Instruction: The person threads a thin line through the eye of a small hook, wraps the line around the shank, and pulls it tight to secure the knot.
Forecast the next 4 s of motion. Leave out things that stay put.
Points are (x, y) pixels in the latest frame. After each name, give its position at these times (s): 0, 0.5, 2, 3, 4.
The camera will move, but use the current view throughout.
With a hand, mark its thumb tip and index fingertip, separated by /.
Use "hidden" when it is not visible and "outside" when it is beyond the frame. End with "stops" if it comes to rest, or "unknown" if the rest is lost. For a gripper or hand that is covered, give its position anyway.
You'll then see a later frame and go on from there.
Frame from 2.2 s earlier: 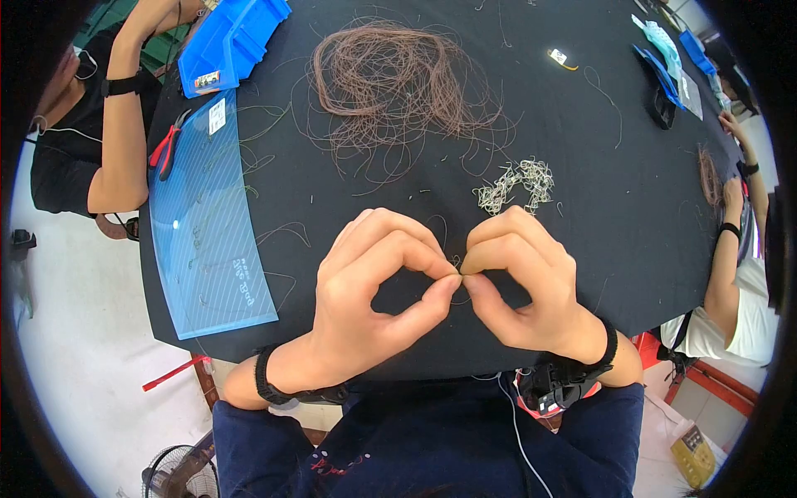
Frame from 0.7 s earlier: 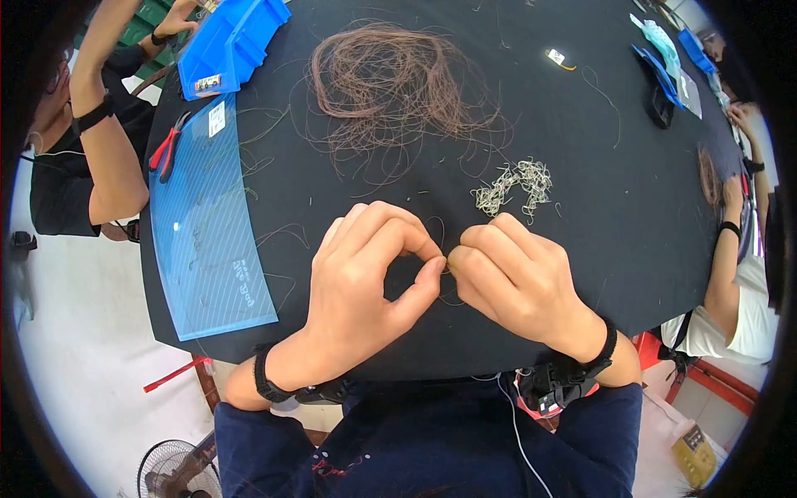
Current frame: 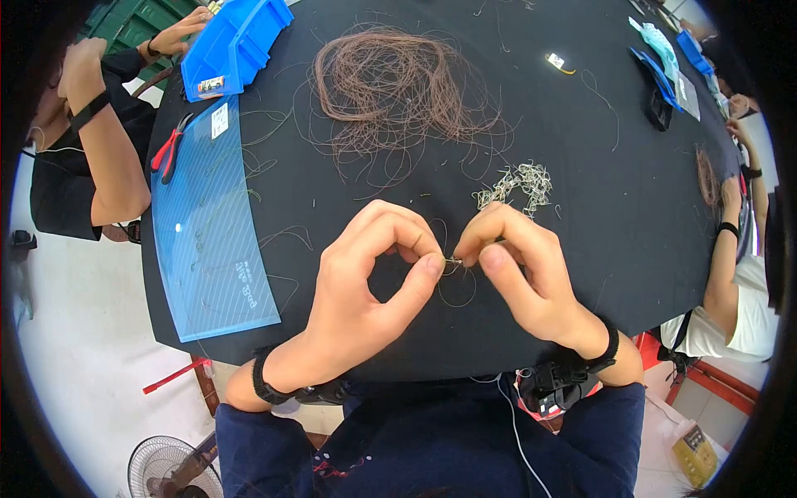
small metal fishing hook: (452, 261) (456, 267) (465, 286) stops
thin brown fishing line: (460, 263) (459, 267) (471, 285) (480, 289) (477, 287)
left hand: (433, 263)/(427, 256) (433, 271)/(428, 264) (440, 284)/(431, 278) (448, 292)/(438, 286) (442, 291)/(435, 283)
right hand: (477, 249)/(468, 250) (465, 270)/(474, 256) (477, 280)/(480, 281) (480, 279)/(481, 280) (480, 290)/(483, 286)

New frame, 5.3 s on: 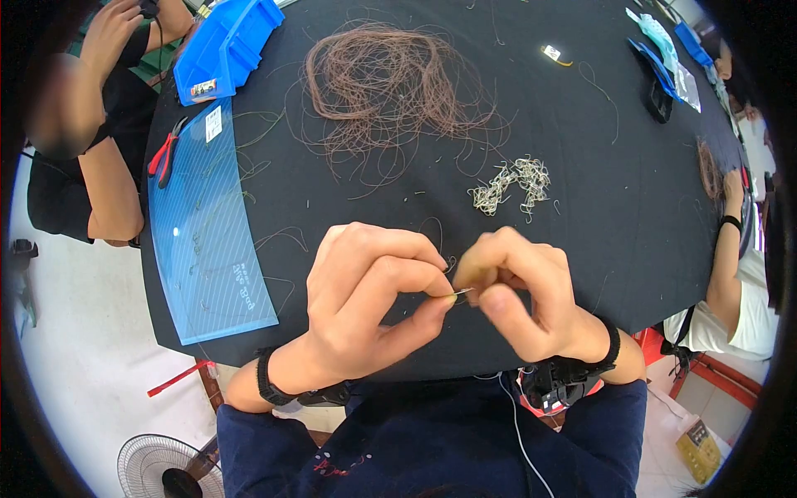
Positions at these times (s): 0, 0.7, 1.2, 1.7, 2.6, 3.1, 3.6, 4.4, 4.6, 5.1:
left hand: (435, 291)/(430, 286) (434, 292)/(431, 284) (433, 288)/(435, 281) (433, 284)/(431, 280) (432, 287)/(430, 280) (432, 288)/(429, 283) (437, 289)/(430, 277) (436, 285)/(426, 274) (437, 287)/(433, 279) (426, 276)/(431, 270)
right hand: (473, 284)/(475, 286) (473, 287)/(476, 285) (474, 277)/(473, 279) (475, 277)/(475, 281) (469, 288)/(476, 269) (480, 276)/(474, 281) (468, 277)/(468, 282) (469, 288)/(470, 268) (462, 290)/(467, 277) (467, 273)/(470, 272)

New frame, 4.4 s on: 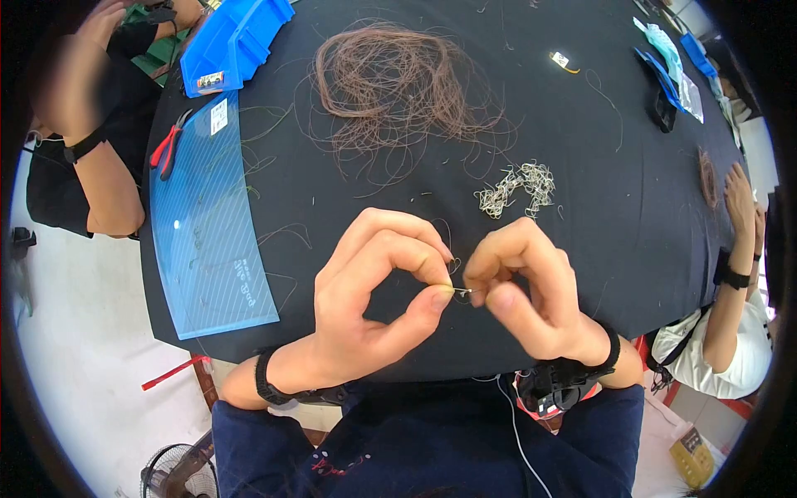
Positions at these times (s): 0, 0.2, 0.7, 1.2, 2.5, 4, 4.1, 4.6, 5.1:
left hand: (445, 288)/(436, 276) (446, 290)/(443, 282) (433, 278)/(440, 272) (435, 283)/(435, 276) (443, 283)/(441, 286) (450, 298)/(451, 295) (448, 297)/(451, 296) (446, 293)/(441, 290) (450, 303)/(445, 295)

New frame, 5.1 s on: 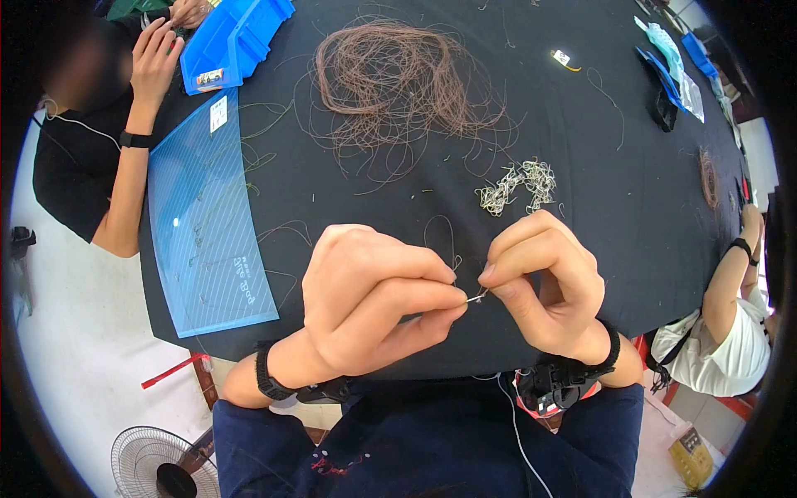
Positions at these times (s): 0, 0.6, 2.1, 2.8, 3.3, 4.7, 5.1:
small metal fishing hook: (473, 299) (470, 300) (475, 331) (472, 338) (469, 323) (476, 321) (475, 327)
thin brown fishing line: (483, 293) (481, 291) (472, 335) (475, 339) (476, 324) (480, 324) (481, 329)
left hand: (452, 301)/(447, 292) (442, 301)/(442, 288) (437, 319)/(457, 328) (449, 321)/(456, 333) (457, 319)/(441, 312) (446, 310)/(451, 316) (448, 315)/(451, 319)
right hand: (481, 278)/(486, 270) (485, 282)/(489, 262) (491, 318)/(489, 315) (477, 327)/(482, 320) (477, 317)/(484, 305) (483, 319)/(529, 312) (482, 318)/(515, 323)

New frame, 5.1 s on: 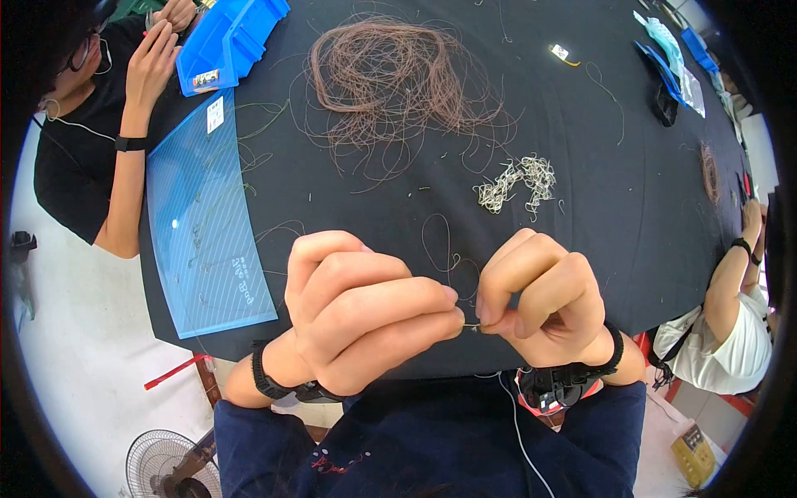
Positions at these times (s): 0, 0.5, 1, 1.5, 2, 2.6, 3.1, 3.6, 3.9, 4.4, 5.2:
small metal fishing hook: (471, 326) (472, 329) (472, 334) (472, 338) (473, 335) (473, 332) (475, 332) (476, 335) (476, 329) (474, 328) (449, 262)
thin brown fishing line: (477, 329) (477, 331) (477, 337) (477, 340) (478, 336) (482, 331) (480, 332) (482, 334) (482, 324) (486, 322) (477, 289)
left hand: (444, 314)/(447, 319) (449, 317)/(448, 321) (456, 316)/(446, 323) (456, 317)/(445, 327) (459, 316)/(447, 324) (447, 335)/(450, 319) (460, 337)/(451, 329) (455, 344)/(459, 333) (450, 343)/(460, 338) (454, 336)/(450, 333) (415, 265)/(412, 265)
right hand: (479, 318)/(511, 322) (473, 322)/(505, 339) (471, 331)/(496, 331) (467, 332)/(512, 338) (477, 321)/(505, 344) (481, 321)/(502, 328) (482, 325)/(494, 333) (482, 327)/(492, 339) (481, 315)/(498, 326) (472, 324)/(482, 302) (481, 278)/(484, 269)

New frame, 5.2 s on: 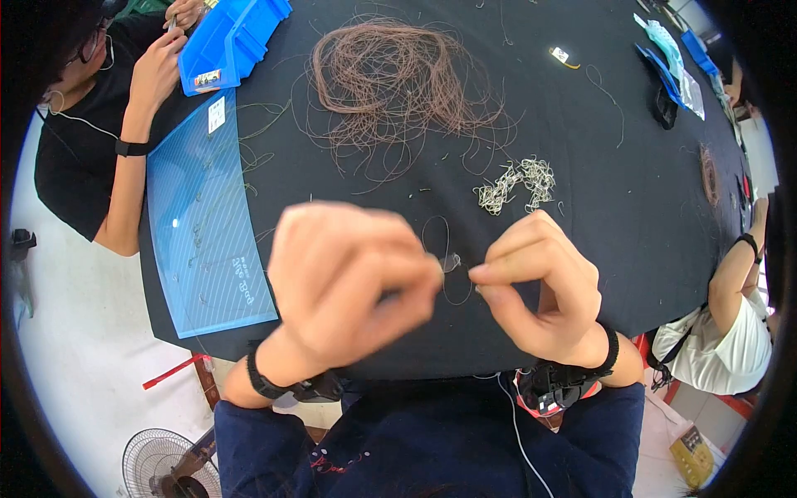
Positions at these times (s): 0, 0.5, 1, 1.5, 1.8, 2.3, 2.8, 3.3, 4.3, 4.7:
small metal fishing hook: (450, 263) (378, 233) hidden hidden hidden hidden hidden hidden hidden hidden
thin brown fishing line: (477, 289) (479, 250) (470, 258) (461, 271) (460, 278) (466, 294) (465, 306) (469, 301) (468, 305) (470, 308)
left hand: (416, 265)/(413, 265) (368, 230)/(360, 226) (438, 276)/(447, 245) (440, 271)/(438, 259) (438, 273)/(433, 267) (451, 285)/(441, 290) (447, 300)/(403, 329) (442, 304)/(409, 308) (443, 300)/(403, 300) (449, 307)/(394, 308)
right hand: (481, 278)/(485, 269) (480, 248)/(479, 234) (476, 265)/(485, 217) (466, 283)/(473, 244) (465, 282)/(467, 264) (470, 288)/(473, 282) (468, 301)/(474, 293) (471, 304)/(487, 294) unknown

